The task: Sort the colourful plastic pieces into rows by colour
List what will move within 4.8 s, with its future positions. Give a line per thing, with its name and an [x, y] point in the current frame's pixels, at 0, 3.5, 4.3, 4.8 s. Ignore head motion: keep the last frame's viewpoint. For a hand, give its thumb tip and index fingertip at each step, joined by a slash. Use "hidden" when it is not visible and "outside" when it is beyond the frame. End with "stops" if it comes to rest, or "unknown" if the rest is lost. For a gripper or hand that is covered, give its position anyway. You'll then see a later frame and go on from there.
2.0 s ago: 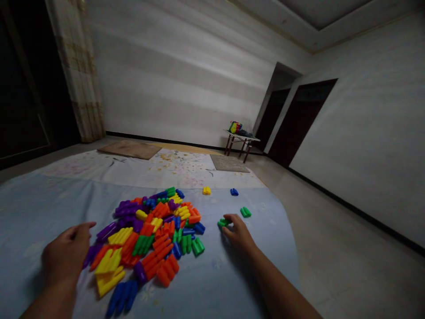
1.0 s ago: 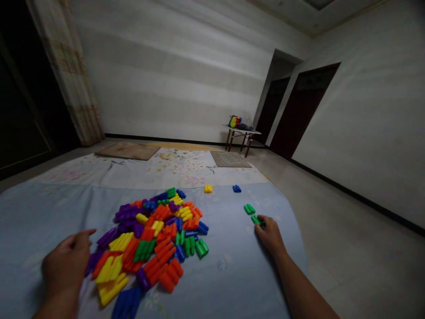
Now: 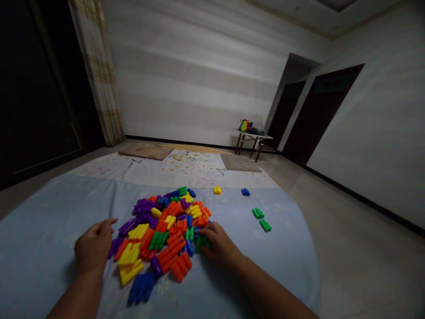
green two-prong plastic piece: [205, 241] [263, 226] stops
green two-prong plastic piece: [198, 243] [231, 230] [252, 225] [257, 225]
right hand: [205, 249]/[196, 235] [233, 238]/[232, 228] [253, 229]/[251, 225] [256, 227]/[256, 223]

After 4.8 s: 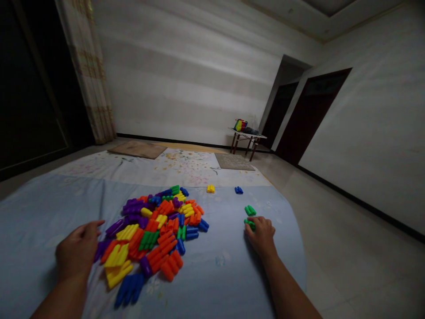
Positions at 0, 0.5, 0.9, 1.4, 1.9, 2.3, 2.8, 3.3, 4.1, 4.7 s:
orange two-prong plastic piece: hidden [199, 213] [203, 213] [217, 209] [211, 215] [212, 205] [210, 206] stops
right hand: [248, 225]/[247, 221] [203, 223]/[204, 216] [202, 217]/[206, 212] [216, 217]/[218, 204] [213, 221]/[209, 209] [212, 210]/[212, 203] [212, 210]/[213, 206] [213, 211]/[212, 208] [200, 211]/[197, 203] [174, 223]/[178, 206]

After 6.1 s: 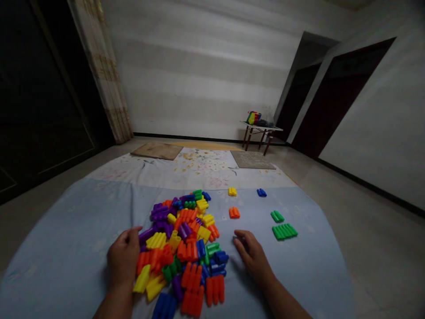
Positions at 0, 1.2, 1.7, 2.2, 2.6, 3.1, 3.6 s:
right hand: [237, 243]/[235, 235] [240, 243]/[234, 239] [240, 241]/[233, 238] [241, 243]/[235, 241] [241, 247]/[235, 245] [218, 234]/[214, 224] [184, 238]/[185, 226]

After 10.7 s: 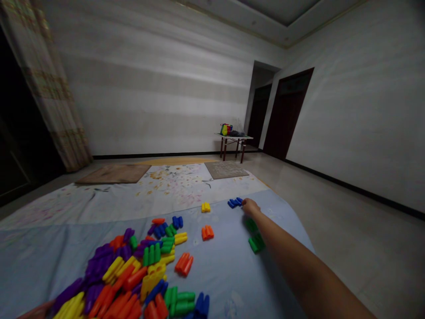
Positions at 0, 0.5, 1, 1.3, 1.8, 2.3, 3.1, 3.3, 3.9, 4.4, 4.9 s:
green two-prong plastic piece: hidden hidden hidden hidden hidden [181, 253] [192, 284] [204, 279] [216, 268] [209, 302] [209, 302]
blue two-prong plastic piece: hidden hidden hidden hidden hidden [173, 252] [178, 277] [187, 272] [193, 264] [171, 256] [208, 254]
purple three-prong plastic piece: hidden hidden hidden hidden hidden [157, 270] [155, 314] [171, 300] [185, 289] [162, 286] [167, 299]
right hand: [241, 205]/[243, 204] [238, 209]/[233, 207] [231, 215]/[223, 211] [198, 242]/[189, 238] [171, 256]/[166, 241] [188, 256]/[183, 236] [198, 273]/[197, 249] [206, 268]/[203, 245] [214, 254]/[211, 245] [199, 284]/[195, 263] [211, 258]/[206, 252]

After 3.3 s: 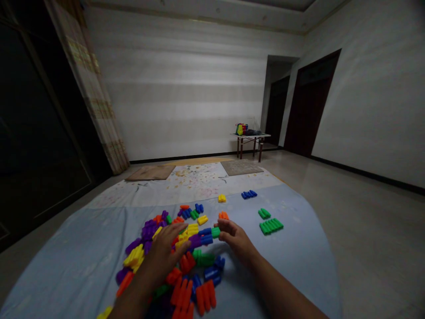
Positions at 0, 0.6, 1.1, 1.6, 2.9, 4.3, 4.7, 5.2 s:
green two-prong plastic piece: [216, 232] [224, 227] [219, 244] [219, 244] hidden hidden hidden hidden
blue two-prong plastic piece: [206, 237] [210, 232] [194, 224] [221, 226] hidden hidden hidden hidden
purple three-prong plastic piece: [195, 241] [204, 235] [190, 232] [193, 236] [241, 241] [230, 242] [227, 245] [225, 248]
pile of colourful plastic pieces: [169, 262] [169, 262] [169, 262] [169, 262] [165, 261] [153, 268] stops
left hand: [188, 240]/[188, 226] [200, 241]/[202, 234] [187, 234]/[188, 234] [187, 238]/[189, 235] [229, 269]/[237, 257] [224, 275]/[229, 273] [230, 278]/[234, 273] [187, 234]/[192, 229]
right hand: [219, 233]/[218, 221] [226, 226]/[224, 222] [215, 244]/[212, 232] [223, 228]/[219, 225] [235, 250]/[242, 237] [234, 247]/[231, 239] [235, 244]/[232, 236] outside/[159, 298]

